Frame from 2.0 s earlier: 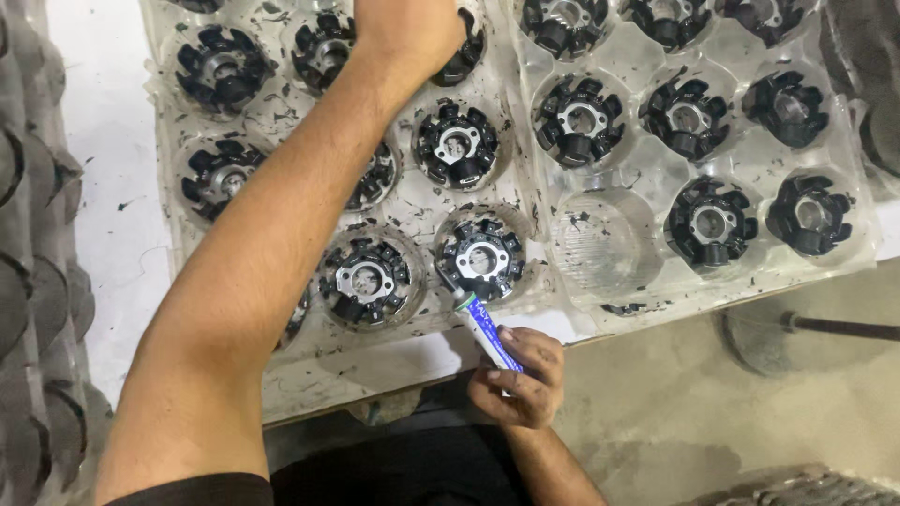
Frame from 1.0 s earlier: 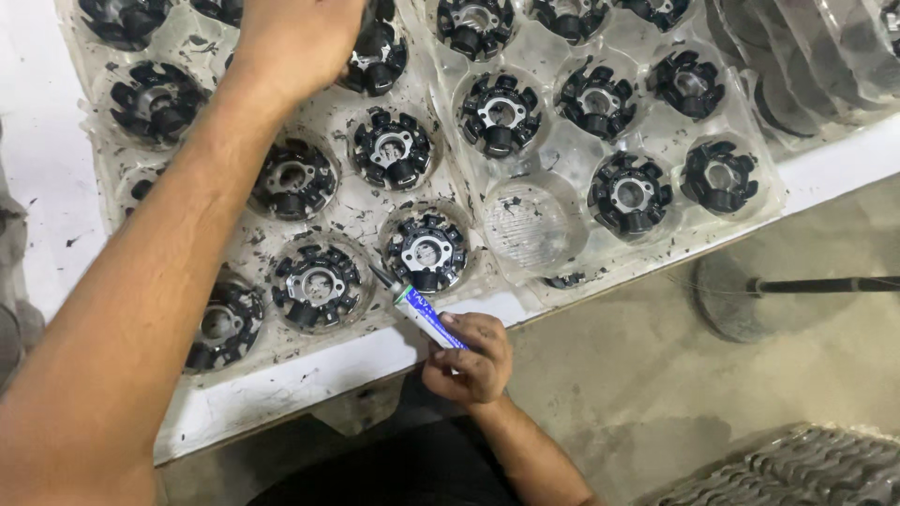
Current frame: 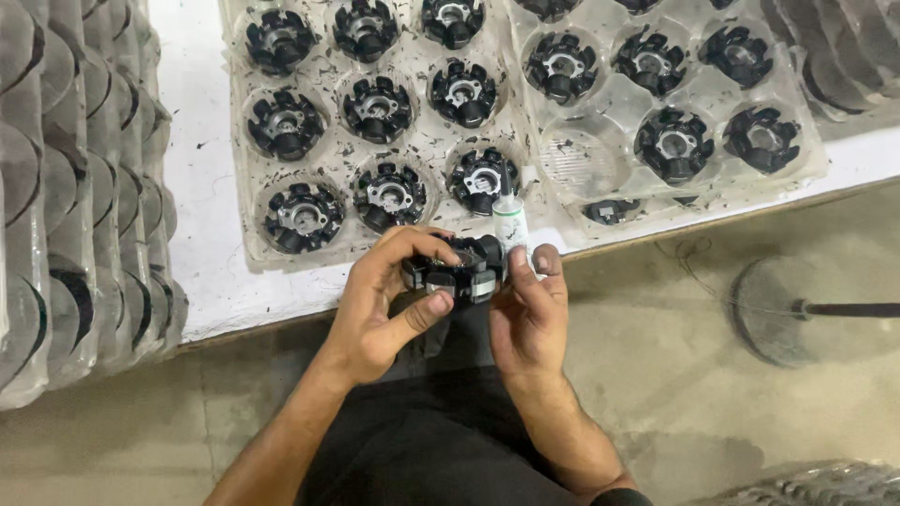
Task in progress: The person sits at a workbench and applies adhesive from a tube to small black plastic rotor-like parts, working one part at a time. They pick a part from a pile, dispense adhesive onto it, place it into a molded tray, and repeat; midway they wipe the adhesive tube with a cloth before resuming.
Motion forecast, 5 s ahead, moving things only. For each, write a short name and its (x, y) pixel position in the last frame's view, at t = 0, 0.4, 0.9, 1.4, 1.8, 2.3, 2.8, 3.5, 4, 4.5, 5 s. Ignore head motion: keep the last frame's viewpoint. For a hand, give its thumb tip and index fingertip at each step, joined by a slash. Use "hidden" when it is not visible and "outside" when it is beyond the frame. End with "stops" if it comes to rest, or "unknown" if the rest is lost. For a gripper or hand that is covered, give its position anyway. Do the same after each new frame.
blue and white adhesive tube: (510, 232) (490, 253) (512, 304) (508, 350) (501, 348) (499, 357) (496, 348) (497, 347) (493, 245) (471, 318) (450, 339)
black rotor-like part: (454, 268) (422, 242) (359, 260) (366, 278) (348, 286) (319, 300) (335, 294) (345, 287) (373, 30) outside outside
left hand: (451, 300)/(450, 260) (361, 245)/(417, 192) (308, 271)/(368, 218) (355, 285)/(403, 251) (340, 277)/(402, 248) (300, 274)/(381, 249) (313, 265)/(361, 230) (318, 253)/(371, 235) outside/(366, 4) outside unknown
right hand: (522, 257)/(539, 263) (497, 281)/(520, 276) (514, 325)/(558, 320) (516, 352)/(545, 384) (519, 363)/(534, 387) (511, 382)/(533, 401) (504, 363)/(527, 394) (515, 360)/(532, 389) (498, 257)/(519, 275) (471, 334)/(483, 325) (479, 344)/(485, 344)

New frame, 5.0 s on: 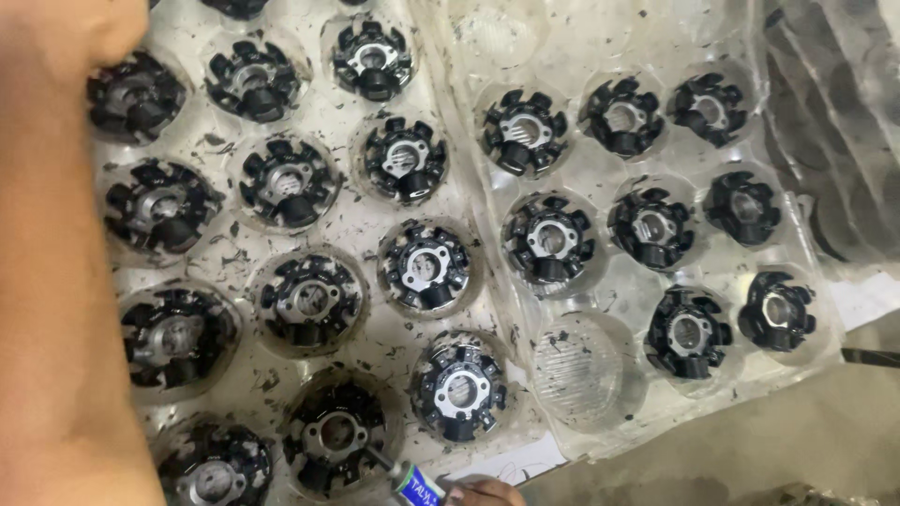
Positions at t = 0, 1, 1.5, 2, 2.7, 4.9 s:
blue and white adhesive tube: (419, 488) (445, 459) outside outside outside (475, 446)
black rotor-like part: hidden (228, 418) outside outside outside hidden
right hand: (453, 489)/(460, 492) (455, 481)/(488, 481) outside outside outside (470, 465)/(495, 492)

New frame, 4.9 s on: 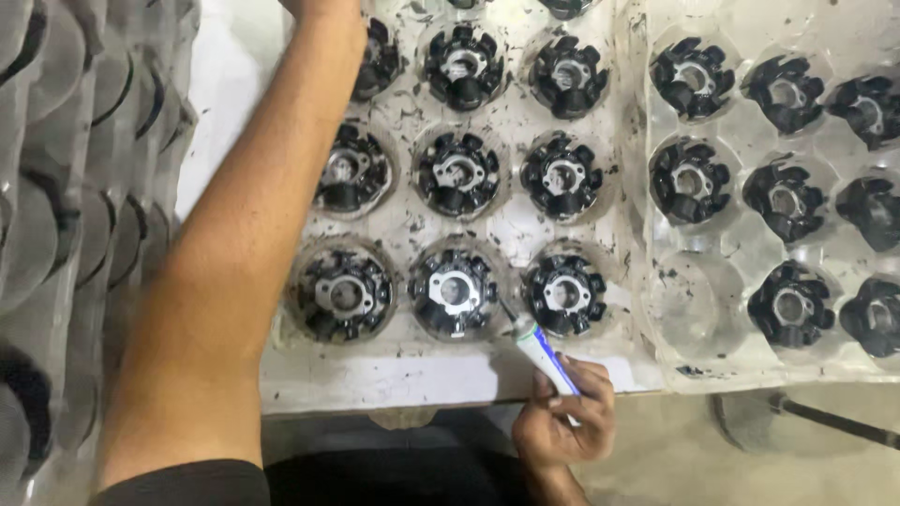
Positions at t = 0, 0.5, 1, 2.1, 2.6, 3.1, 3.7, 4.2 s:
blue and white adhesive tube: (546, 360) (504, 418) (495, 410) outside outside outside outside outside
black rotor-like part: hidden hidden hidden outside outside outside outside (429, 489)
right hand: (537, 373)/(554, 403) (533, 422)/(549, 427) (515, 408)/(530, 420) outside outside outside outside outside

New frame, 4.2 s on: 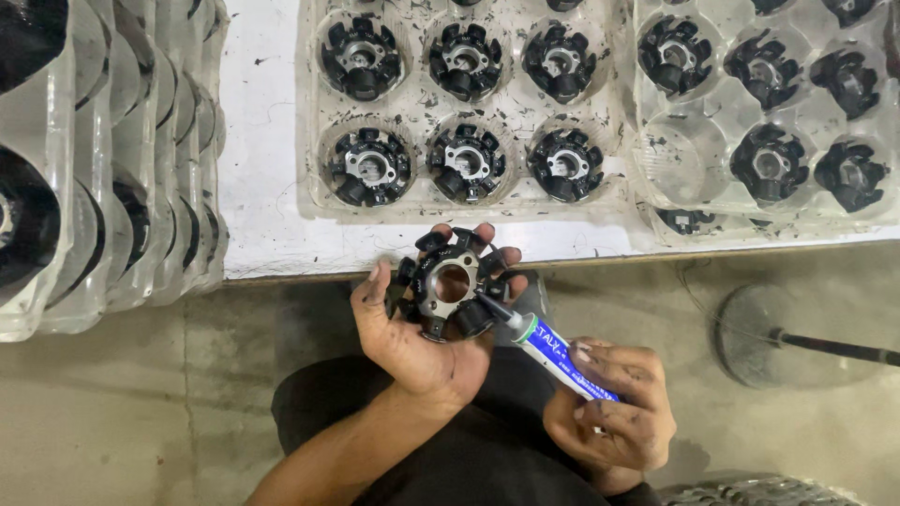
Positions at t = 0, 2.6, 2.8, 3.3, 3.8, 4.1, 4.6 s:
blue and white adhesive tube: (558, 358) (498, 279) (505, 254) (578, 282) (523, 370) stops
black rotor-like part: hidden hidden outside (413, 168) (426, 296) (435, 295) (423, 287)
left hand: (372, 264)/(445, 228) outside outside (347, 174)/(417, 101) (384, 324)/(419, 261) (396, 316)/(438, 267) (389, 282)/(432, 248)
right hand: (550, 378)/(598, 404) (489, 300)/(511, 310) (506, 268)/(520, 284) (581, 303)/(615, 313) (531, 380)/(559, 410) (533, 372)/(558, 408) (538, 361)/(559, 402)

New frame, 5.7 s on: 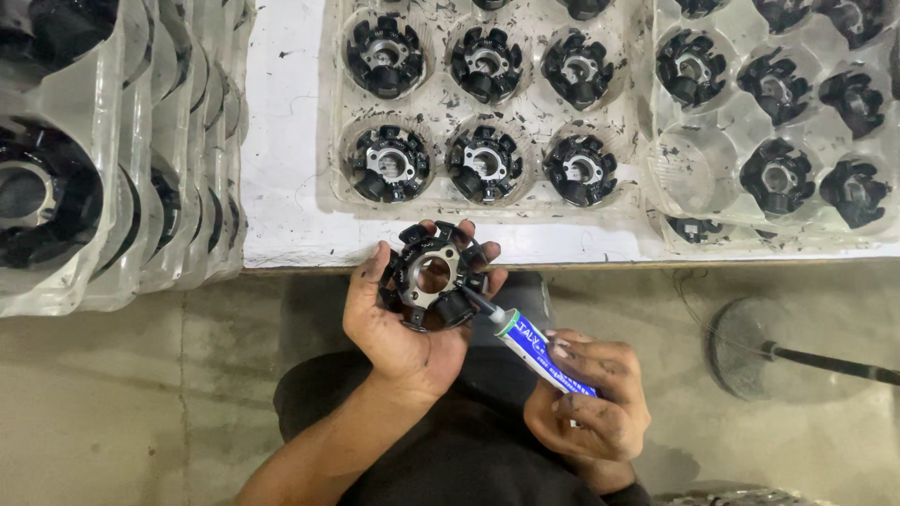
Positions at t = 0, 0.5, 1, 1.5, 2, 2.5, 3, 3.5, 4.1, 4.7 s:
blue and white adhesive tube: (536, 354) (534, 348) (599, 330) (598, 214) (672, 232) (780, 203) outside outside stops
black rotor-like part: (433, 274) (428, 268) (352, 203) (387, 136) outside outside outside outside outside outside
clear molded tray full of parts: (487, 49) (487, 49) (487, 49) (487, 49) (487, 49) (487, 49) (487, 49) (453, 11) (447, 76) (435, 58)
left hand: (374, 244)/(431, 226) (370, 232)/(433, 220) (294, 149)/(353, 140) (345, 80)/(389, 76) outside outside (383, 242)/(360, 228) (437, 262)/(412, 269) (420, 304)/(392, 312) (382, 269)/(340, 274)
right hand: (548, 356)/(577, 394) (542, 360)/(575, 390) (593, 340)/(633, 369) (594, 237)/(637, 248) (675, 248)/(710, 247) (789, 217)/(821, 220) (742, 8)/(762, 5) outside outside outside

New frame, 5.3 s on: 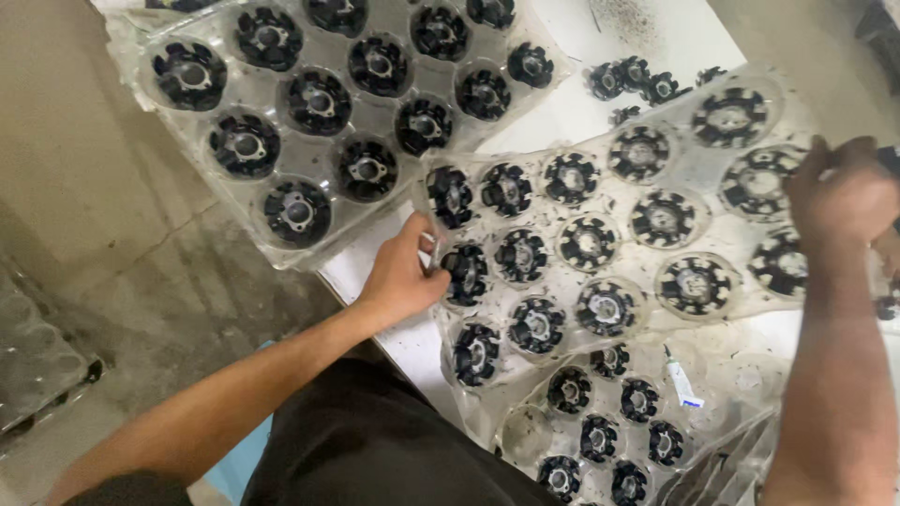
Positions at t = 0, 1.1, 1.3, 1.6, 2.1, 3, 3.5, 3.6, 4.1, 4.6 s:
blue and white adhesive tube: (681, 382) (681, 382) (681, 382) (681, 382) (681, 382) (719, 382) (743, 410) (745, 413) (776, 414) (812, 325)
black rotor-like part: (696, 285) (511, 118) (513, 122) (513, 122) hidden hidden hidden hidden hidden hidden
black rotor-like part: (731, 117) outside outside hidden hidden hidden hidden hidden hidden hidden
black rotor-like part: (765, 184) (529, 16) (524, 27) (524, 27) hidden hidden hidden hidden hidden hidden
black rotor-like part: (783, 263) (568, 75) (562, 89) (562, 89) hidden hidden hidden hidden hidden hidden
clear molded tray full of parts: (588, 243) (402, 94) stops
clear molded tray, partly filled: (647, 387) (647, 387) (647, 387) (647, 387) (647, 387) (636, 400) (627, 396) (626, 395) (639, 384) (636, 288)
left hand: (442, 271)/(432, 236) (210, 198)/(178, 158) (202, 205)/(175, 172) (194, 202)/(168, 173) (322, 320)/(311, 308) (489, 481)/(485, 476) (514, 495)/(506, 488) (515, 493)/(506, 488) (530, 480)/(525, 473) (495, 378)/(483, 371)
right hand: (818, 156)/(827, 171) outside (578, 32)/(588, 35) (655, 149)/(660, 151) (793, 373)/(808, 380) (690, 373)/(707, 369) (718, 393)/(743, 379) (715, 393)/(747, 381) (786, 416)/(789, 406) (827, 330)/(830, 326)

